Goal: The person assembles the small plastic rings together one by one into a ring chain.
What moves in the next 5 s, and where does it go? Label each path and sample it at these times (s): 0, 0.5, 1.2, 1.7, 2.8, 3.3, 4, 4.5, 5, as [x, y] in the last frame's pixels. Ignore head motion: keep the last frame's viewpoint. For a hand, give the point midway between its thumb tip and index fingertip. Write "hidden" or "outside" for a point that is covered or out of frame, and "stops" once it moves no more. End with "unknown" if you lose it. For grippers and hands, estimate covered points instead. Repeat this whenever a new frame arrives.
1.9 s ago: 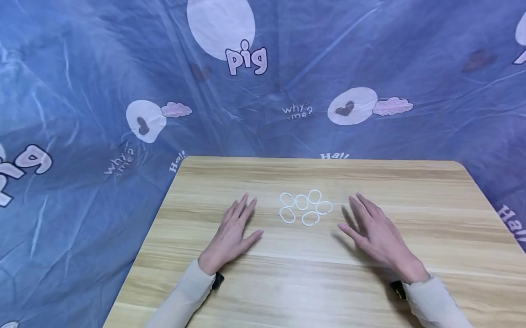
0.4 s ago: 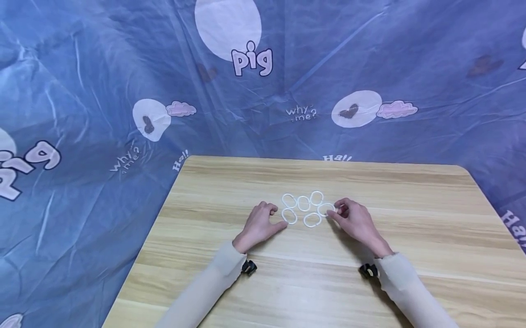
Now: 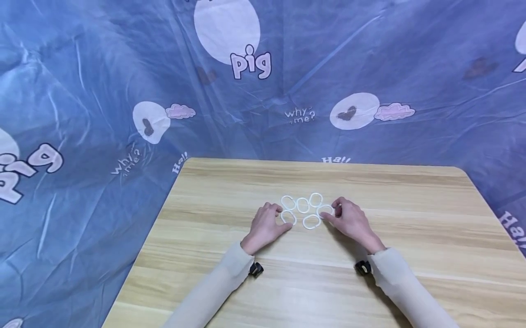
white plastic ring: [288, 218] [288, 220] [287, 220] [288, 217] [289, 216] [288, 218] [289, 224] [292, 229] [298, 232]
white plastic ring: [325, 210] [325, 213] [324, 212] [326, 209] [331, 212] [333, 213] [327, 219] [319, 224] [313, 227]
left hand: [293, 220] [293, 220] [292, 221] [294, 219] [292, 214] [292, 215] [291, 222] [294, 228] [301, 232]
right hand: [334, 212] [331, 214] [331, 214] [331, 210] [342, 208] [344, 210] [338, 215] [331, 221] [325, 225]

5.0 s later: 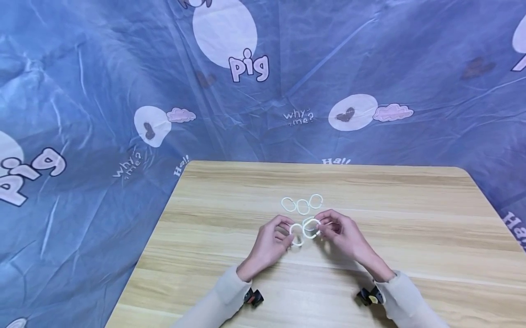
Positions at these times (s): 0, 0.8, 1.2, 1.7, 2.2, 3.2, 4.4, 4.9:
white plastic ring: [297, 234] [304, 240] [304, 239] [304, 240] [305, 239] [303, 250] stops
left hand: [300, 234] [306, 239] [305, 239] [305, 240] [306, 238] [307, 246] [307, 228] [307, 233]

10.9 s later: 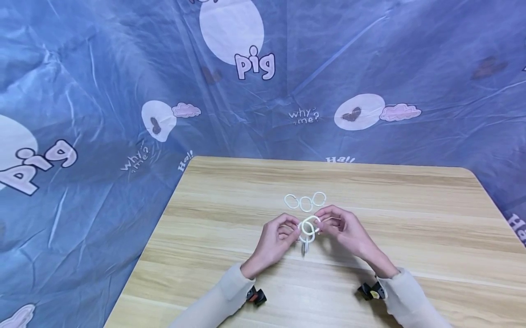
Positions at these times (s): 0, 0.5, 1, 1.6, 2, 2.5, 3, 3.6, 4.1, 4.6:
white plastic ring: [306, 232] [306, 233] [303, 236] [302, 238] [307, 241] stops
right hand: [323, 224] [320, 224] [324, 220] [322, 221] [321, 223] [320, 222] [318, 223] [328, 214] [334, 207] [335, 204]

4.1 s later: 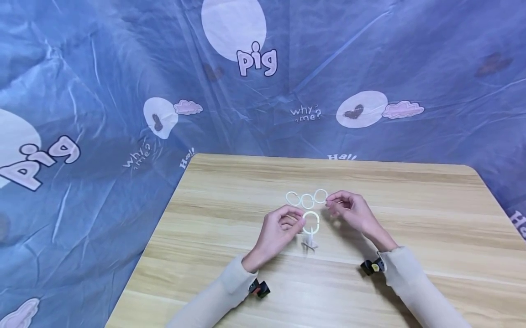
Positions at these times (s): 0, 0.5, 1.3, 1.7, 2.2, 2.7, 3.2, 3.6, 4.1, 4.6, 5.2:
white plastic ring: [311, 236] [309, 238] [309, 235] [309, 236] [309, 237] [307, 242] [301, 239] stops
white plastic ring: [311, 222] [307, 224] [307, 222] [308, 222] [309, 223] [306, 226] [302, 227] [300, 225] [297, 223] [295, 225] [293, 226]
white plastic ring: [321, 196] [321, 196] [322, 195] [322, 195] [324, 197] [326, 203] [326, 207] [324, 208] [322, 209] [317, 211] [309, 212]
left hand: [311, 221] [308, 222] [308, 221] [308, 221] [309, 221] [307, 225] [303, 225] [300, 225] [297, 223] [294, 226] [294, 226]
right hand: [336, 205] [336, 201] [330, 196] [328, 195] [329, 198] [330, 205] [330, 207] [335, 204] [335, 205] [331, 209] [323, 211]

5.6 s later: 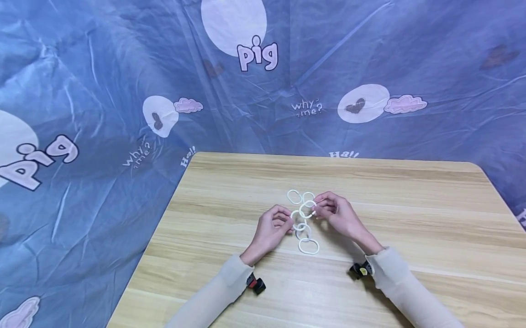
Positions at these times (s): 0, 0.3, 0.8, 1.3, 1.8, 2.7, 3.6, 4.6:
white plastic ring: [308, 210] [305, 211] [303, 213] [303, 214] [300, 213] stops
right hand: [322, 207] [318, 209] [315, 211] [315, 212] [314, 212] [312, 209] [311, 211] [316, 205]

